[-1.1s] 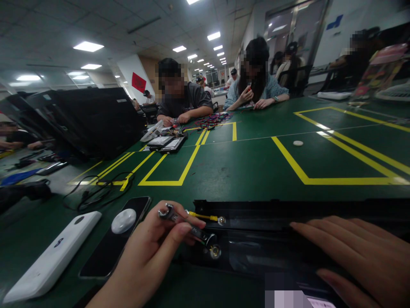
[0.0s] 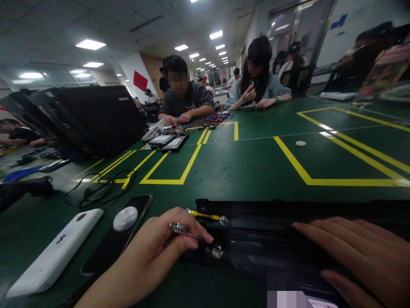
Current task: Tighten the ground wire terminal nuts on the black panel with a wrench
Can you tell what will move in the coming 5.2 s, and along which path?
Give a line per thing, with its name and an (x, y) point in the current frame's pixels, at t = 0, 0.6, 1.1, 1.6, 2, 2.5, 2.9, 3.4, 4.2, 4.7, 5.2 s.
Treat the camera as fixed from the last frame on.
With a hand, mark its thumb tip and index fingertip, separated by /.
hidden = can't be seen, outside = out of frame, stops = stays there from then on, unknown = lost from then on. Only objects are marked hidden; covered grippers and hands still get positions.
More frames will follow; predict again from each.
small silver wrench: (190, 234) (193, 236) (184, 220) (195, 239) (196, 239) (190, 232) (191, 224) (189, 230) (196, 233) (196, 232) (188, 224)
left hand: (194, 231)/(201, 242) (195, 231)/(205, 242) (187, 206)/(182, 213) (198, 235)/(203, 235) (195, 235)/(204, 237) (191, 228)/(200, 228) (194, 210)/(183, 207) (198, 228)/(199, 234) (199, 229)/(206, 240) (200, 228)/(204, 241) (190, 222)/(193, 221)
right hand: (321, 270)/(290, 228) (322, 270)/(288, 228) (317, 271)/(292, 225) (320, 271)/(287, 228) (322, 273)/(293, 230) (320, 274)/(287, 228) (322, 270)/(291, 229) (308, 264)/(283, 221) (320, 269)/(284, 228) (320, 270)/(284, 228) (322, 271)/(289, 227)

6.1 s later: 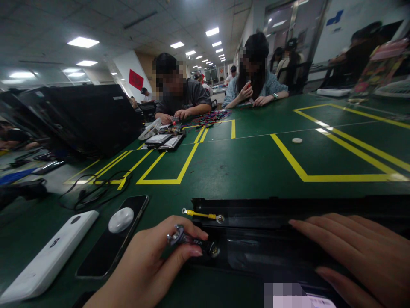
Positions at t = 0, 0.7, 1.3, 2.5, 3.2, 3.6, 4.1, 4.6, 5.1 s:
small silver wrench: (192, 240) (191, 236) (186, 234) (187, 235) (193, 241) (192, 241) (190, 237) (189, 238) (193, 243)
left hand: (188, 238)/(200, 239) (191, 234)/(203, 238) (190, 230)/(202, 237) (190, 232)/(201, 243) (188, 239)/(202, 238) (188, 238)/(204, 241) (190, 234)/(202, 238) (189, 236)/(197, 235) (189, 242)/(200, 239)
right hand: (318, 264)/(289, 223) (317, 265)/(283, 224) (314, 266)/(287, 224) (315, 266)/(287, 226) (316, 265)/(284, 222) (318, 266)/(283, 224) stops

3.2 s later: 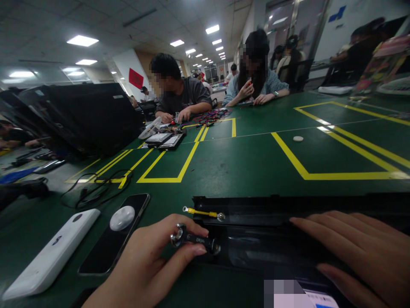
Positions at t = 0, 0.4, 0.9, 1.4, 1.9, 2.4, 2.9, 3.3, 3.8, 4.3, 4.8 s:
small silver wrench: (194, 239) (193, 238) (191, 234) (190, 235) (194, 241) (188, 232) (187, 235) (190, 237) (183, 225) (190, 234) (192, 239)
left hand: (189, 236)/(203, 235) (189, 236)/(205, 239) (191, 232)/(204, 236) (190, 233)/(198, 232) (190, 239)/(201, 237) (186, 230)/(197, 230) (185, 228)/(201, 237) (188, 232)/(206, 239) (187, 223)/(194, 221) (191, 231)/(199, 232) (189, 236)/(201, 237)

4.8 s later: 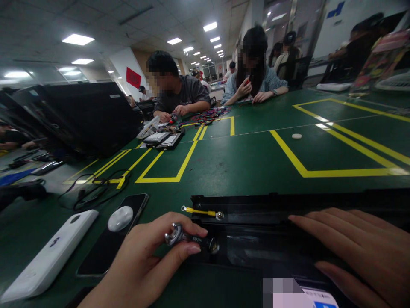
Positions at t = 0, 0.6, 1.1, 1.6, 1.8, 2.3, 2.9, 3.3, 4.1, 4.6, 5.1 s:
small silver wrench: (190, 239) (190, 234) (186, 228) (188, 240) (193, 247) (194, 245) (192, 238) (192, 237) (190, 228) (189, 231) (191, 231)
left hand: (188, 236)/(199, 237) (188, 229)/(202, 234) (183, 225)/(193, 225) (189, 236)/(195, 236) (188, 243)/(201, 242) (189, 242)/(201, 240) (187, 237)/(204, 235) (189, 237)/(209, 234) (196, 226)/(199, 235) (191, 228)/(199, 236) (191, 228)/(200, 236)
right hand: (319, 263)/(284, 223) (308, 260)/(282, 219) (302, 260)/(278, 219) (314, 260)/(281, 222) (314, 262)/(281, 222) (309, 264)/(284, 221) (316, 262)/(281, 222) (318, 263)/(282, 224) (315, 259)/(281, 220) (316, 262)/(282, 223) (310, 261)/(285, 218)

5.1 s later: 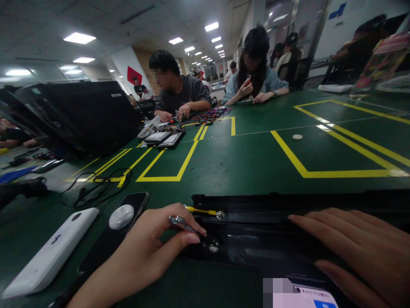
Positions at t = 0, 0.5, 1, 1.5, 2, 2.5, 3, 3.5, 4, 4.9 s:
small silver wrench: (192, 229) (191, 226) (182, 222) (193, 237) (193, 238) (193, 236) (185, 220) (185, 228) (191, 232) (181, 215)
left hand: (191, 226)/(201, 234) (193, 227)/(202, 229) (189, 218)/(192, 226) (192, 235)/(203, 232) (191, 234)/(206, 235) (191, 234)/(209, 237) (188, 216)/(195, 218) (189, 224)/(201, 231) (192, 229)/(204, 237) (184, 208)/(186, 205)
right hand: (310, 260)/(285, 218) (318, 263)/(283, 223) (317, 262)/(284, 222) (316, 266)/(282, 225) (315, 264)/(280, 223) (315, 260)/(280, 222) (316, 261)/(283, 221) (316, 262)/(281, 224) (315, 264)/(282, 224) (305, 260)/(282, 215)

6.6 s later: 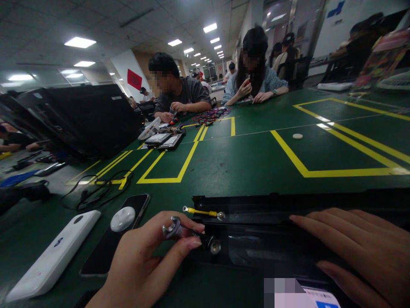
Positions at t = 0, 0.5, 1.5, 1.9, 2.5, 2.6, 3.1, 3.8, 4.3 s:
small silver wrench: (187, 232) (193, 237) (187, 236) (189, 239) (191, 238) (191, 238) (191, 236) (190, 244) (189, 242)
left hand: (186, 230)/(197, 234) (192, 237)/(202, 236) (186, 229)/(200, 236) (188, 233)/(202, 240) (190, 232)/(204, 243) (190, 230)/(204, 242) (189, 231)/(201, 240) (187, 239)/(205, 239) (188, 235)/(205, 238)

